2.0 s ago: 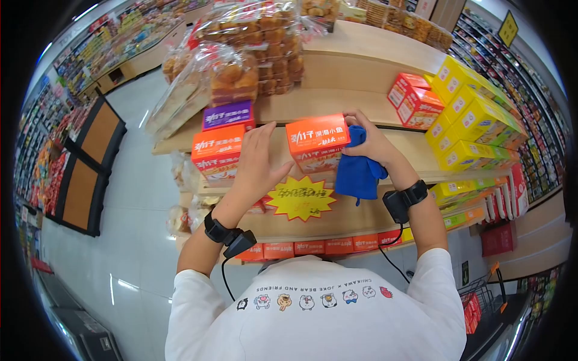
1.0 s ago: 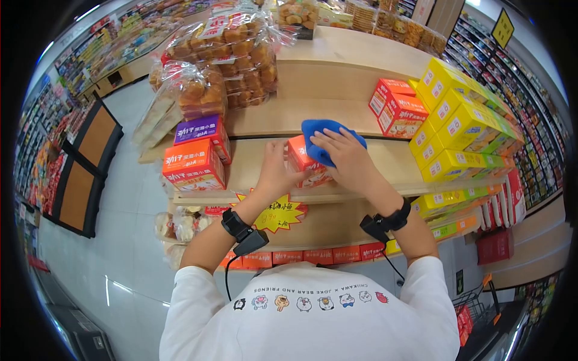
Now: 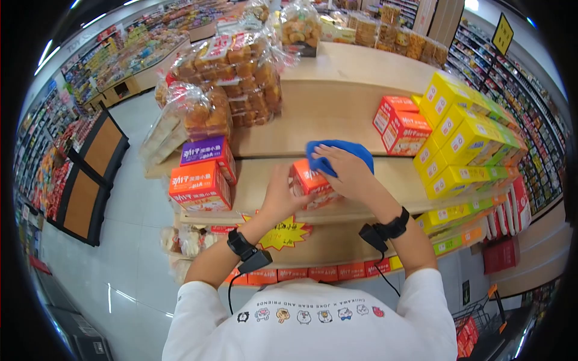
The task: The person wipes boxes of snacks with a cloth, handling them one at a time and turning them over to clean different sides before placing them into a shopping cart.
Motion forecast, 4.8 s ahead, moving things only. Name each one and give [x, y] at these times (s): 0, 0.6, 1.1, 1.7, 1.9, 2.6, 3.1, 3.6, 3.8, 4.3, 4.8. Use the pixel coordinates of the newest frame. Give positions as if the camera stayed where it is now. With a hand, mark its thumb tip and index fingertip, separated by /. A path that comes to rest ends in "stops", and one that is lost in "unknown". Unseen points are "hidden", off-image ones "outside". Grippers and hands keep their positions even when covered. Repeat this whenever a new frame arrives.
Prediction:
blue cleaning cloth: [341, 155] [339, 162] [364, 174] [391, 177] [393, 184] [399, 227] [452, 282] [448, 350] [443, 354] [465, 315] [518, 280]
orange snack box: [312, 182] [305, 183] [329, 178] [340, 181] [340, 189] [346, 221] [419, 287] [476, 326] [471, 328] [489, 288] [496, 277]
left hand: [313, 195]/[298, 167] [314, 196]/[297, 167] [320, 198]/[303, 167] [319, 211]/[301, 166] [321, 220]/[302, 172] [309, 239]/[315, 215] [391, 306]/[388, 270] [458, 338]/[464, 316] [465, 331]/[474, 303] [494, 278]/[494, 272] [504, 257]/[503, 271]
right hand: [323, 173]/[317, 153] [325, 190]/[317, 169] [373, 158]/[358, 155] [392, 187]/[386, 162] [389, 202]/[387, 170] [387, 253]/[380, 227] [448, 296]/[440, 279] [481, 337]/[479, 322] [478, 333]/[474, 322] [483, 302]/[479, 295] [507, 298]/[516, 283]

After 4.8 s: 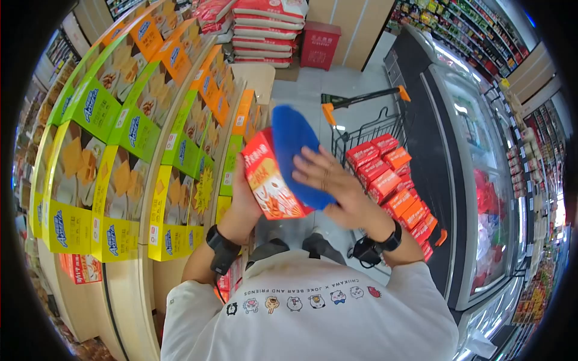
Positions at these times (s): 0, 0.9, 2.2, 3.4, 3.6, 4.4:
blue cleaning cloth: [298, 153] [398, 144] [411, 139] [414, 165] [413, 156] [363, 226]
orange snack box: [269, 178] [340, 152] [342, 146] [353, 153] [359, 157] [363, 182]
left hand: [237, 152]/[274, 147] [308, 134]/[351, 129] [313, 136]/[347, 131] [312, 134]/[349, 134] [315, 137]/[359, 139] [362, 154]/[370, 164]
right hand: [314, 209]/[295, 172] [388, 188]/[399, 150] [384, 182]/[390, 156] [440, 136]/[409, 107] [436, 141]/[402, 105] [380, 203]/[366, 197]

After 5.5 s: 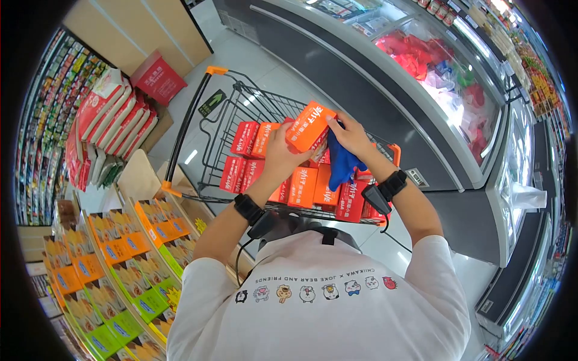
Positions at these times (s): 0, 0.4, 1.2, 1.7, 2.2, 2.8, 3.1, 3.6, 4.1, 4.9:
blue cleaning cloth: [342, 161] [322, 156] [322, 157] [329, 164] [324, 149] [362, 213] [315, 287] outside outside outside
orange snack box: [310, 127] [297, 134] [290, 138] [288, 141] [289, 143] [289, 143] [289, 143] hidden hidden hidden
left hand: [310, 153]/[290, 123] [300, 150]/[287, 116] [288, 159]/[292, 132] [286, 160]/[291, 135] [293, 160]/[288, 132] [352, 227]/[345, 203] [303, 284]/[296, 271] outside outside outside
right hand: [327, 119]/[330, 113] [303, 120]/[308, 117] [307, 126]/[310, 128] [313, 148]/[310, 145] [308, 127]/[309, 119] [372, 195]/[342, 163] [324, 284]/[295, 262] outside outside outside

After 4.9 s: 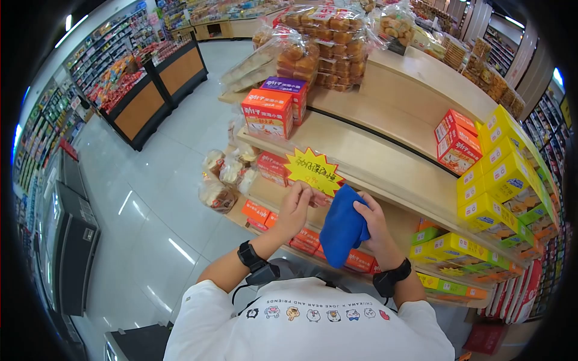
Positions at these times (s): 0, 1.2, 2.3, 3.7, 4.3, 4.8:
blue cleaning cloth: [343, 226] [278, 157] [440, 252] [464, 192] [470, 197] [437, 189]
orange snack box: [267, 113] [288, 119] [432, 210] [425, 207] [431, 211] [443, 218]
left hand: [309, 188]/[315, 197] [269, 130]/[260, 94] [424, 221]/[425, 188] [426, 222]/[429, 190] [424, 222]/[425, 192] [421, 222]/[431, 203]
right hand: [354, 204]/[351, 198] [293, 142]/[312, 109] [461, 236]/[471, 218] [449, 206]/[457, 206] [458, 206]/[465, 205] [427, 214]/[434, 212]

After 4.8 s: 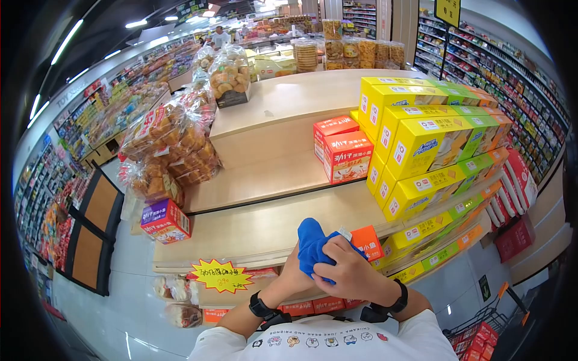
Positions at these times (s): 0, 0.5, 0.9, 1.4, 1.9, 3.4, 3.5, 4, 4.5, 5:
blue cleaning cloth: [314, 247] [354, 229] [349, 228] [351, 241] [319, 260] [321, 250] [310, 249] [290, 268] [279, 294] [263, 308]
orange snack box: [359, 245] [340, 255] [336, 253] [340, 259] [365, 250] [257, 253] [252, 247] [238, 249] [243, 253] [254, 262]
left hand: [333, 271]/[331, 248] [336, 272]/[325, 241] [335, 268]/[327, 239] [331, 273]/[326, 244] [335, 273]/[339, 251] [238, 288]/[235, 254] [224, 281]/[233, 252] [214, 281]/[227, 252] [210, 284]/[228, 258] [229, 291]/[241, 265]
right hand: [317, 278]/[321, 274] [360, 248]/[366, 245] [352, 246]/[359, 240] [353, 249]/[363, 248] [323, 281]/[330, 279] [337, 264]/[328, 229] [308, 269]/[303, 238] [278, 270]/[302, 242] [283, 289]/[284, 253] [264, 308]/[271, 274]

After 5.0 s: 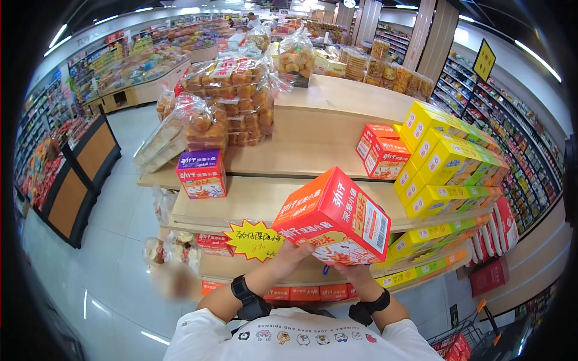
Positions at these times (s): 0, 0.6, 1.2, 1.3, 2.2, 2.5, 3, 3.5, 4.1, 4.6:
blue cleaning cloth: [326, 269] [356, 246] [361, 266] [368, 261] [382, 247] [344, 261] [373, 259] [376, 256] [370, 248] [374, 255]
orange snack box: [332, 219] [310, 216] [330, 251] [333, 256] [342, 246] [329, 239] [329, 270] [333, 267] [325, 248] [345, 251]
left hand: [308, 245]/[315, 222] [277, 218]/[307, 206] [316, 243]/[334, 236] [326, 247]/[338, 234] [331, 258]/[328, 209] [316, 248]/[334, 232] [334, 264]/[346, 225] [326, 265]/[347, 229] [300, 260]/[321, 231] [321, 298]/[329, 219]
right hand: [329, 268]/[339, 235] [322, 256]/[367, 234] [349, 254]/[363, 236] [356, 242]/[374, 223] [335, 265]/[377, 227] [336, 263]/[361, 223] [364, 268]/[359, 227] [362, 246]/[363, 226] [364, 247]/[348, 231] [346, 253]/[336, 230]

